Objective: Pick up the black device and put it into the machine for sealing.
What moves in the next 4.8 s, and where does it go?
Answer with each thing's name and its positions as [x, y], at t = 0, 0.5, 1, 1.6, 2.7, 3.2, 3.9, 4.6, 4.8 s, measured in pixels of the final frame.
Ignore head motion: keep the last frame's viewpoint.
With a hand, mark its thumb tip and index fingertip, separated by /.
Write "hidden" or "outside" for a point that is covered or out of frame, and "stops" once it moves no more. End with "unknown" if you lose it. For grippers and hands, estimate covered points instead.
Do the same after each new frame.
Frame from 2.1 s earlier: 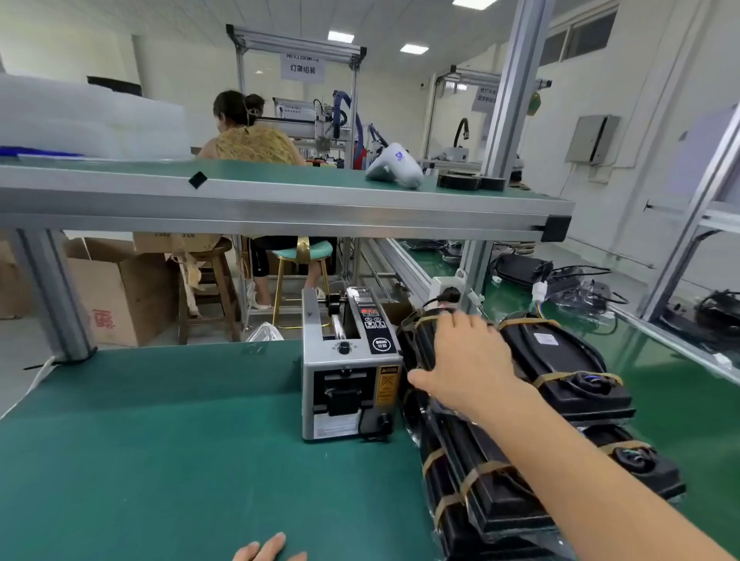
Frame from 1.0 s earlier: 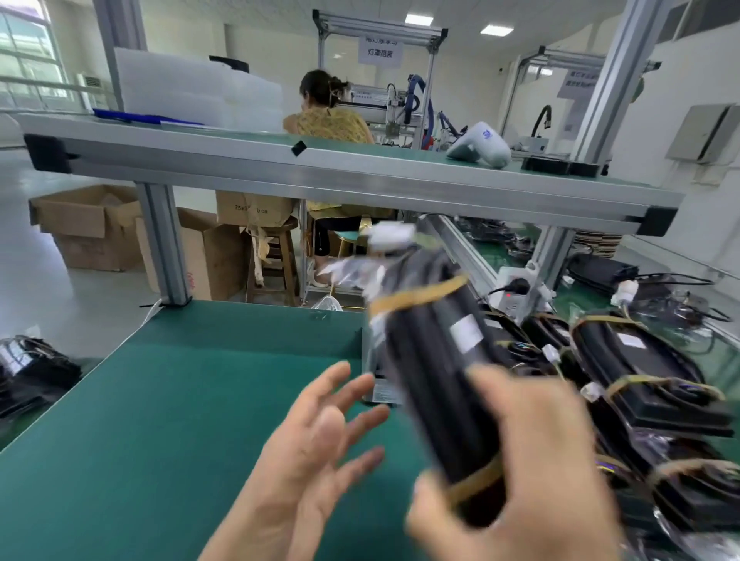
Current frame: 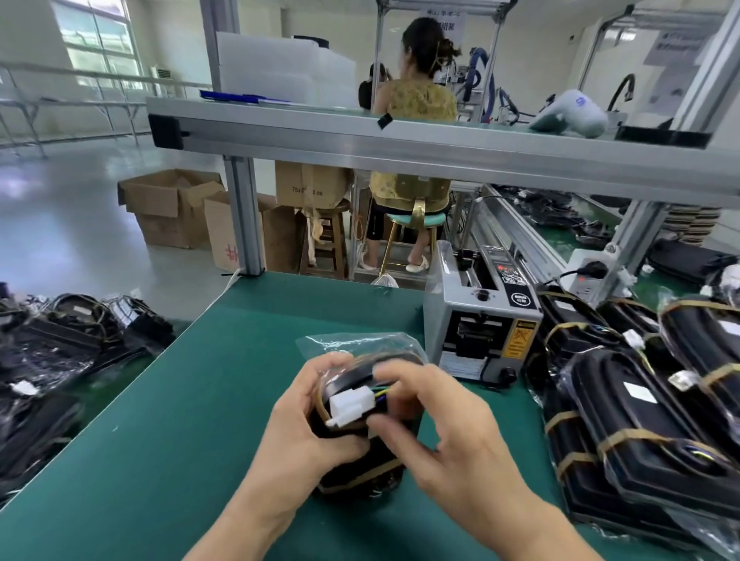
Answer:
black lamp unit with rubber bands and clear film: [361, 422] [375, 412] [395, 399] [372, 389] [381, 403] [380, 414] stops
left hand: [370, 456]/[365, 370] [400, 462]/[378, 370] [418, 437]/[415, 352] [399, 423]/[383, 360] [406, 428]/[387, 363] [409, 434]/[394, 369] stops
right hand: [376, 402]/[367, 377] [379, 428]/[383, 391] [382, 442]/[393, 351] [491, 341]/[485, 343] [433, 360]/[415, 355] [417, 390]/[413, 401] [411, 393]/[411, 403] [417, 401]/[423, 389] [406, 389]/[427, 356]

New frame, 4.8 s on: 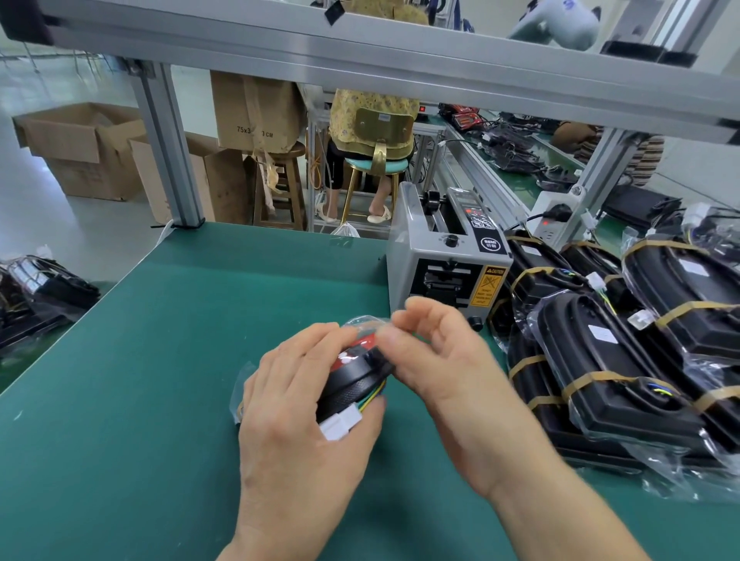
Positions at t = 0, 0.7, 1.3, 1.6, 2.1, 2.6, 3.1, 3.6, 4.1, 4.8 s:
black lamp unit with rubber bands and clear film: [347, 379] [342, 383] [333, 391] [340, 391] [352, 403] [345, 399] [349, 399] [331, 390] [295, 365] [299, 365]
left hand: [375, 399]/[356, 332] [286, 431]/[274, 341] [303, 362]/[306, 362] [297, 352]/[300, 358] [348, 440]/[353, 380] [326, 394]/[322, 366] [317, 376]/[325, 359] [321, 427]/[311, 360] [292, 427]/[278, 365] [301, 416]/[279, 362]
right hand: [370, 350]/[393, 311] [361, 407]/[357, 333] [321, 379]/[324, 330] [334, 357]/[332, 353] [337, 345]/[345, 357] [332, 356]/[339, 363] [322, 354]/[350, 360] [320, 324]/[329, 326] [460, 280]/[457, 281] [419, 275]/[420, 285]

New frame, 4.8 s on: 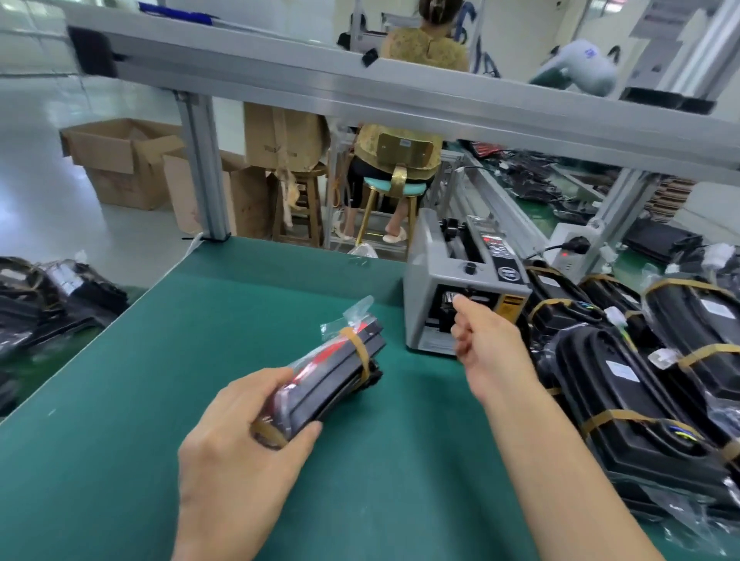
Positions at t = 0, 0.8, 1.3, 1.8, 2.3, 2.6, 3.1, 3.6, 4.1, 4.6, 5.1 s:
black lamp unit with rubber bands and clear film: [320, 382] [313, 387] [315, 387] [313, 389] [313, 388] [315, 388] [320, 387] [277, 425] [332, 410] [337, 415] [340, 415]
left hand: [319, 432]/[302, 377] [321, 428]/[303, 378] [321, 426]/[302, 380] [320, 428]/[301, 382] [321, 429]/[303, 383] [321, 425]/[302, 380] [320, 423]/[307, 377] [258, 468]/[253, 390] [369, 449]/[401, 363] [374, 441]/[365, 371] [376, 440]/[370, 389]
right hand: [439, 300]/[440, 311] [304, 392]/[301, 398] [309, 391]/[308, 407] [313, 388]/[313, 409] [314, 388]/[316, 412] [315, 389]/[318, 414] [301, 384]/[335, 334] [367, 375]/[359, 353] [350, 370]/[345, 367] [472, 305]/[469, 309] [466, 310]/[480, 320]

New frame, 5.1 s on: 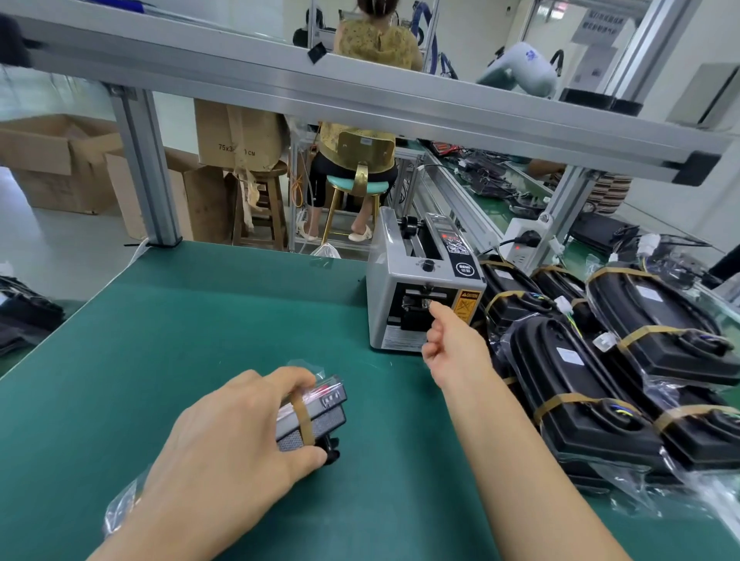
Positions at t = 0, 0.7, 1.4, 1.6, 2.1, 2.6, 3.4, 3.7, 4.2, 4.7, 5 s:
black lamp unit with rubber bands and clear film: [295, 426] [294, 423] [295, 423] [296, 424] [300, 426] [298, 424] [299, 425] [295, 426] [291, 421] [284, 401] [288, 369]
left hand: [335, 448]/[326, 397] [338, 440]/[300, 391] [329, 449]/[306, 392] [327, 456]/[307, 400] [325, 454]/[306, 406] [325, 460]/[300, 412] [323, 457]/[300, 414] [322, 457]/[298, 412] [322, 447]/[311, 392] [267, 453]/[266, 320] [260, 434]/[267, 323]
right hand: [425, 307]/[438, 317] [337, 391]/[328, 398] [329, 387]/[324, 395] [330, 391]/[324, 400] [333, 393]/[331, 412] [333, 392]/[329, 405] [376, 372]/[380, 377] [335, 380]/[347, 382] [320, 381]/[346, 379] [320, 426]/[345, 313] [324, 383]/[319, 317]

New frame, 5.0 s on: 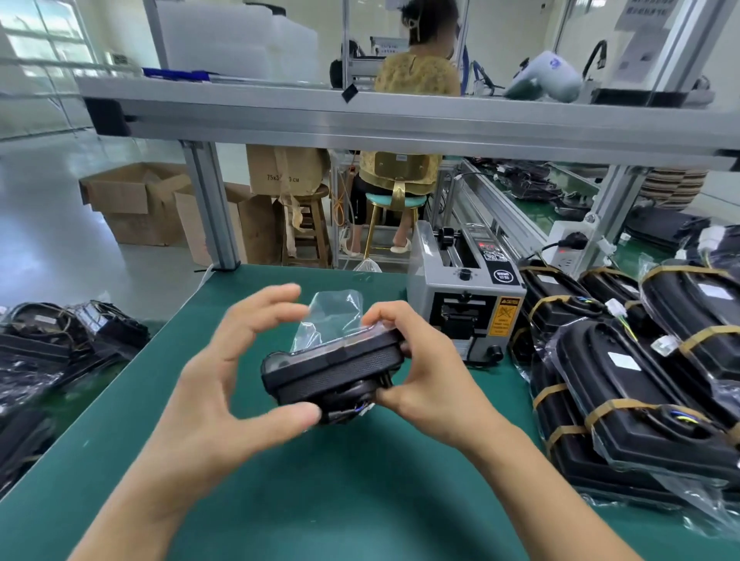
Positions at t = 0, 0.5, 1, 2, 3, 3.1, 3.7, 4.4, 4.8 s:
black lamp unit with rubber bands and clear film: [335, 372] [308, 370] [329, 368] [342, 373] [337, 369] [338, 367] [334, 373] [330, 370] [297, 373]
left hand: [314, 426]/[316, 331] [311, 397]/[293, 334] [353, 404]/[332, 348] [367, 403]/[347, 347] [369, 395]/[346, 346] [367, 396]/[345, 349] [367, 403]/[338, 353] [358, 398]/[337, 351] [320, 407]/[293, 350]
right hand: [368, 387]/[361, 326] [395, 374]/[390, 316] [468, 310]/[469, 313] [360, 363]/[355, 366] [353, 354]/[352, 363] [355, 353]/[356, 363] [337, 355]/[382, 346] [340, 355]/[368, 341] [370, 344]/[378, 310]

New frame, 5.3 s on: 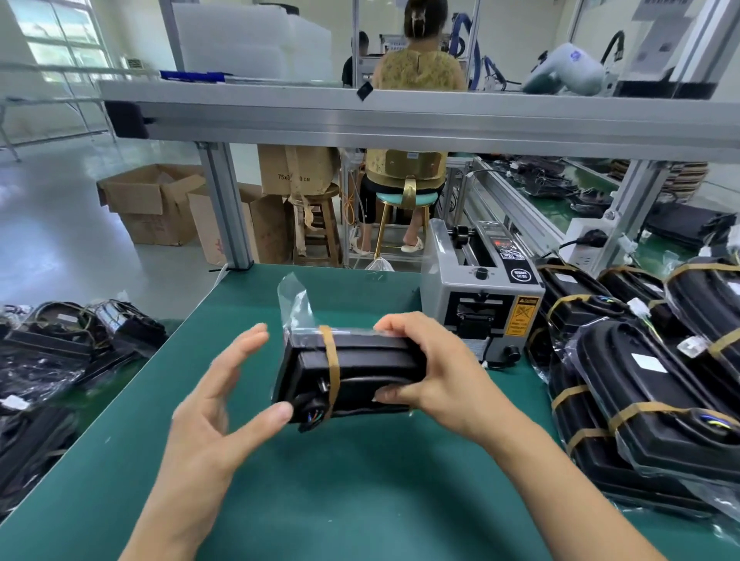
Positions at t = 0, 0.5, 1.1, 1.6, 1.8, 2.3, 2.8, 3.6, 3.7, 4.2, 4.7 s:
black lamp unit with rubber bands and clear film: [350, 372] [346, 408] [342, 401] [342, 402] [345, 394] [358, 394] [355, 394] [348, 404] stops
left hand: [299, 423]/[283, 341] [291, 399]/[317, 369] [313, 366]/[305, 364] [305, 425]/[309, 384] [329, 439]/[307, 379] [341, 444]/[328, 390] [347, 443]/[330, 390] [357, 440]/[333, 387] stops
right hand: [373, 401]/[367, 340] [377, 419]/[355, 369] [376, 412]/[353, 370] [403, 389]/[352, 356] [419, 390]/[392, 339] [488, 314]/[481, 321] [470, 306]/[478, 311] [340, 404]/[336, 408] [339, 401]/[335, 405] [340, 405]/[338, 407] [343, 406]/[340, 419]

